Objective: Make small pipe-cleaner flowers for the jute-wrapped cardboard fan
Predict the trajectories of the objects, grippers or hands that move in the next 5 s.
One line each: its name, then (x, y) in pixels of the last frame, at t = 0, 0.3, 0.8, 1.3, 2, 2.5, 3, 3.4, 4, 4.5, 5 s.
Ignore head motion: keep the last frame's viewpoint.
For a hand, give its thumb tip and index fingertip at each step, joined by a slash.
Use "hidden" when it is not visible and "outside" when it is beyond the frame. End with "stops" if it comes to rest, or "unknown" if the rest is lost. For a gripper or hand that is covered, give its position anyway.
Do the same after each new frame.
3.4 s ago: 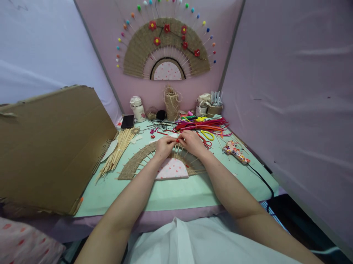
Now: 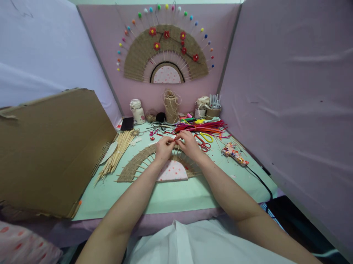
left hand: (174, 141)/(175, 142) (175, 141)/(176, 142) (176, 143)/(178, 145) (176, 143)/(178, 144) (178, 148)/(178, 149) (177, 142)/(176, 143) (177, 145)/(176, 146) (177, 145)/(177, 146) (175, 139)/(175, 141) (172, 137)/(172, 137) (176, 139)/(175, 139)
right hand: (177, 139)/(176, 140) (178, 139)/(177, 140) (180, 141)/(179, 144) (181, 139)/(179, 140) (179, 145)/(180, 146) (179, 140)/(176, 138) (178, 143)/(176, 143) (178, 142)/(176, 144) (178, 138)/(176, 139) (180, 134)/(177, 133) (177, 138)/(175, 136)

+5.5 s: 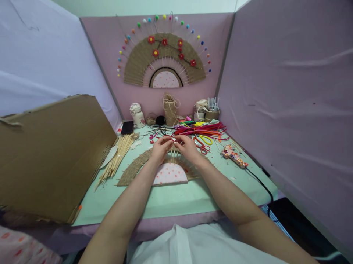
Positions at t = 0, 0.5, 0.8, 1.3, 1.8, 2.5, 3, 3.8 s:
right hand: (175, 143)/(173, 139) (177, 140)/(175, 141) (178, 140)/(176, 141) (175, 141)/(174, 142) (177, 140)/(177, 141) (176, 139)/(176, 141) (177, 139)/(176, 140) (177, 141)/(178, 144)

